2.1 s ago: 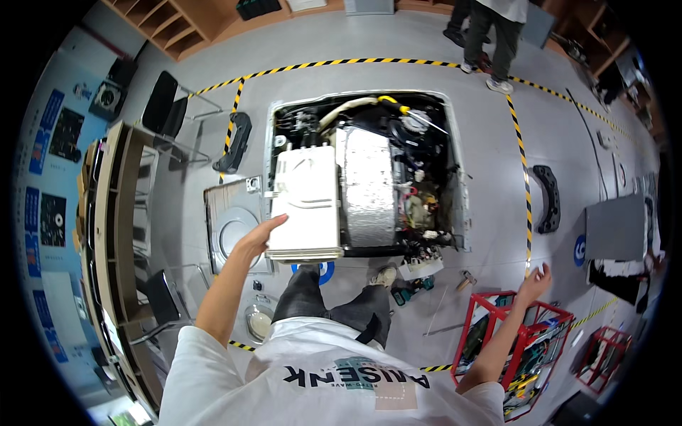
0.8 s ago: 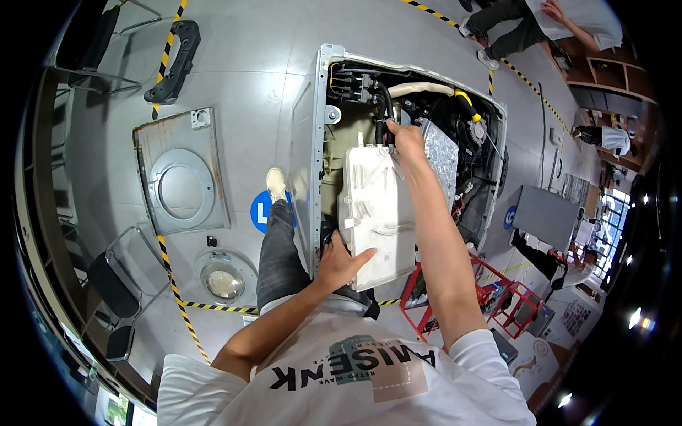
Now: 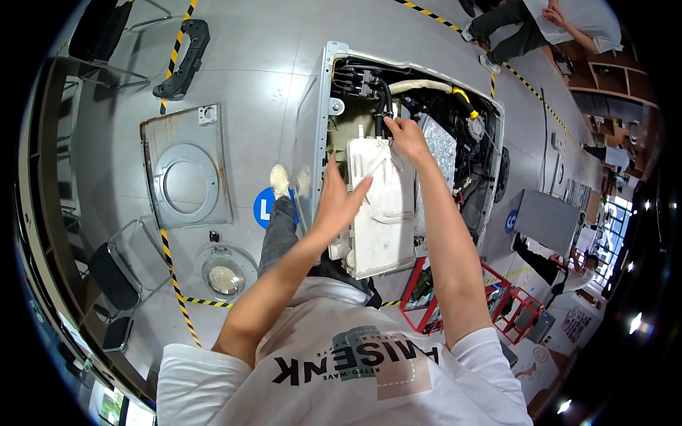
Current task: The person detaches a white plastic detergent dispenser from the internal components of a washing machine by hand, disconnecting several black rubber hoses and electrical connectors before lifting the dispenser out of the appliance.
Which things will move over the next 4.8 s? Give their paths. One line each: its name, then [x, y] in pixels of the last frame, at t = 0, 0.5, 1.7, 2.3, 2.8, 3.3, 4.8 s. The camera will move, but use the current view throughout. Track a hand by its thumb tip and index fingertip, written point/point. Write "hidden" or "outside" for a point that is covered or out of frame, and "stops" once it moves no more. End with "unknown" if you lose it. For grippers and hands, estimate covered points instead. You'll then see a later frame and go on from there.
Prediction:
left hand: [371, 182]/[329, 156] [373, 151]/[358, 144] [375, 145]/[375, 146] [376, 146]/[378, 143] [376, 145]/[377, 141] [373, 141]/[376, 141] [353, 130]/[350, 128]
right hand: [386, 119]/[391, 130] [367, 127]/[386, 131] [379, 123]/[389, 127] [387, 120]/[395, 129] [390, 116]/[390, 130] [415, 129]/[416, 126] [413, 263]/[415, 254]

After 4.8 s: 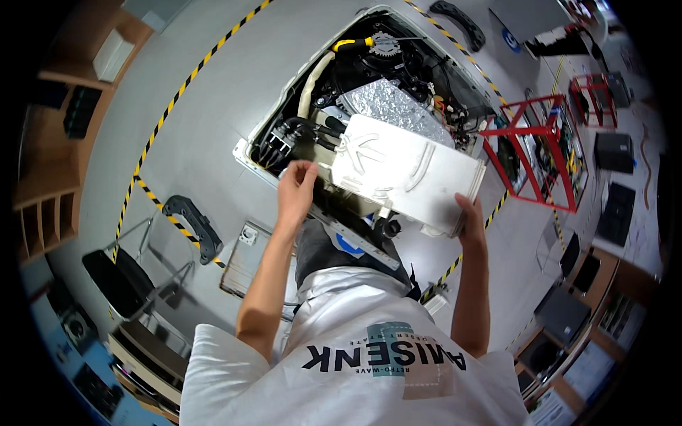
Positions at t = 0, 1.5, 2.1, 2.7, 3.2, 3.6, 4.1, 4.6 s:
white plastic detergent dispenser: [407, 175] [377, 191] [373, 192] [371, 191] [379, 191] [377, 194] [379, 206] [379, 204]
left hand: [315, 168]/[314, 165] [333, 159]/[336, 150] [326, 165]/[334, 152] [334, 175]/[330, 154] [322, 157]/[325, 167] [328, 153]/[330, 163] [329, 153]/[323, 169] [322, 147]/[331, 162]
right hand: [457, 196]/[457, 181] [366, 164]/[386, 138] [353, 157]/[373, 151] [352, 155]/[376, 155] [358, 152]/[383, 150] [355, 151]/[386, 162] [352, 154]/[386, 160] [354, 149]/[388, 149]

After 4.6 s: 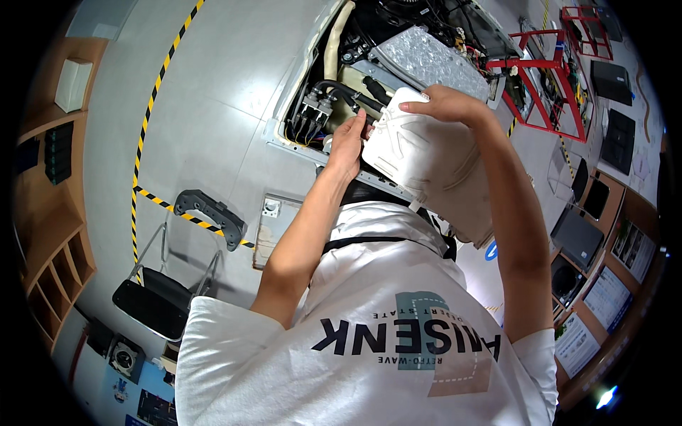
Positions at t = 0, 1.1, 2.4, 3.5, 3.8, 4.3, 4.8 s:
left hand: [361, 109]/[373, 124] [370, 131]/[375, 128] [391, 134]/[394, 131] [392, 131]/[396, 120] stops
right hand: [402, 109]/[427, 101] [408, 106]/[431, 99] [370, 100]/[390, 91] [371, 95]/[394, 97] [371, 90]/[394, 100] [366, 88]/[378, 98] [382, 81]/[388, 78]

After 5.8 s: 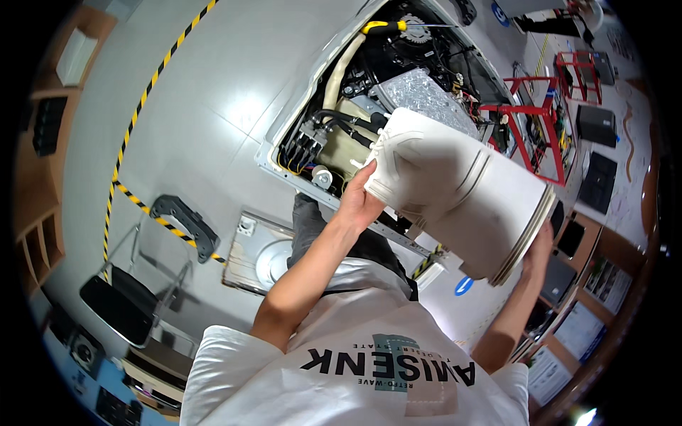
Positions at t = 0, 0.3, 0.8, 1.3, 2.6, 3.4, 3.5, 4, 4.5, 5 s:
white plastic detergent dispenser: [458, 190] [453, 177] [450, 166] [460, 180] [464, 130] [472, 125] [467, 142] [461, 144] stops
left hand: [374, 160]/[393, 153] [382, 160]/[395, 153] [374, 154]/[387, 149] [411, 113]/[411, 101] [485, 119]/[478, 121] [401, 162]/[419, 181] [397, 150]/[412, 158] [393, 156]/[403, 157] stops
right hand: [534, 209]/[526, 204] [403, 239]/[414, 216] [393, 184]/[424, 184] [405, 198]/[429, 192] [379, 121]/[372, 123] [387, 108]/[373, 112] [388, 109]/[373, 113] [389, 114]/[372, 113] [387, 115]/[369, 110] [384, 116]/[370, 116]

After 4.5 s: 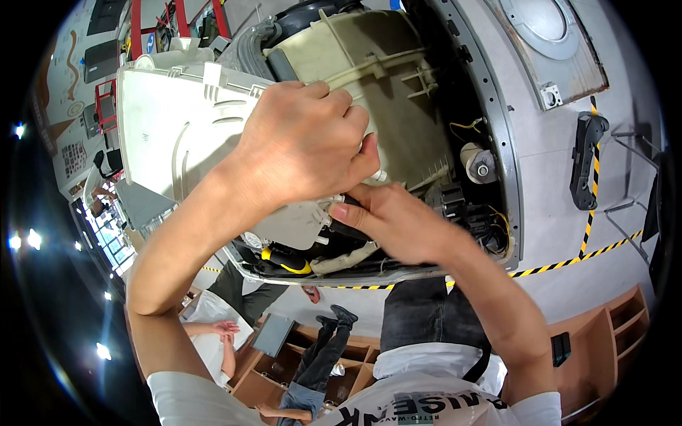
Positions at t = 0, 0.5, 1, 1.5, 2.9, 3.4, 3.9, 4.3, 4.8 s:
left hand: [359, 133]/[337, 134] [358, 134]/[335, 135] [356, 135]/[333, 135] [356, 140]/[334, 138] [351, 148]/[329, 143] [357, 135]/[331, 136] [348, 143]/[330, 139] stops
right hand: [332, 212]/[354, 209] [336, 210]/[357, 203] [337, 209]/[349, 210] [345, 216]/[365, 214] [342, 221]/[349, 215] [336, 215]/[356, 194] [338, 218]/[352, 210] [341, 217]/[346, 209] [341, 220]/[364, 205]

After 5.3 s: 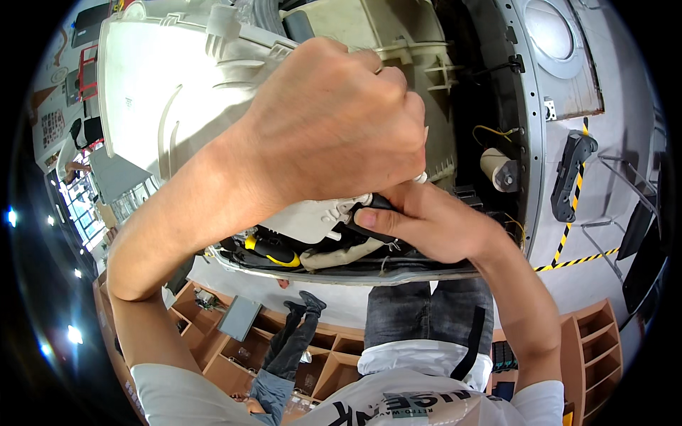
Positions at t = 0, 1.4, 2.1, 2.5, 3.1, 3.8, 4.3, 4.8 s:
white plastic detergent dispenser: [213, 109] [210, 112] [218, 112] [219, 109] [248, 114] [262, 69] [283, 67] [285, 53]
left hand: [379, 127]/[362, 122] [387, 130]/[361, 127] [391, 127]/[364, 124] [432, 139]/[393, 124] [191, 193]/[200, 182] [286, 133]/[273, 118] [264, 135]/[257, 86] [224, 133]/[255, 79]
right hand: [357, 212]/[356, 204] [354, 216]/[374, 197] [370, 202]/[365, 203] [410, 227]/[423, 210] [361, 213]/[375, 194] [383, 201]/[402, 174] [375, 191]/[401, 178] [431, 220]/[451, 208]

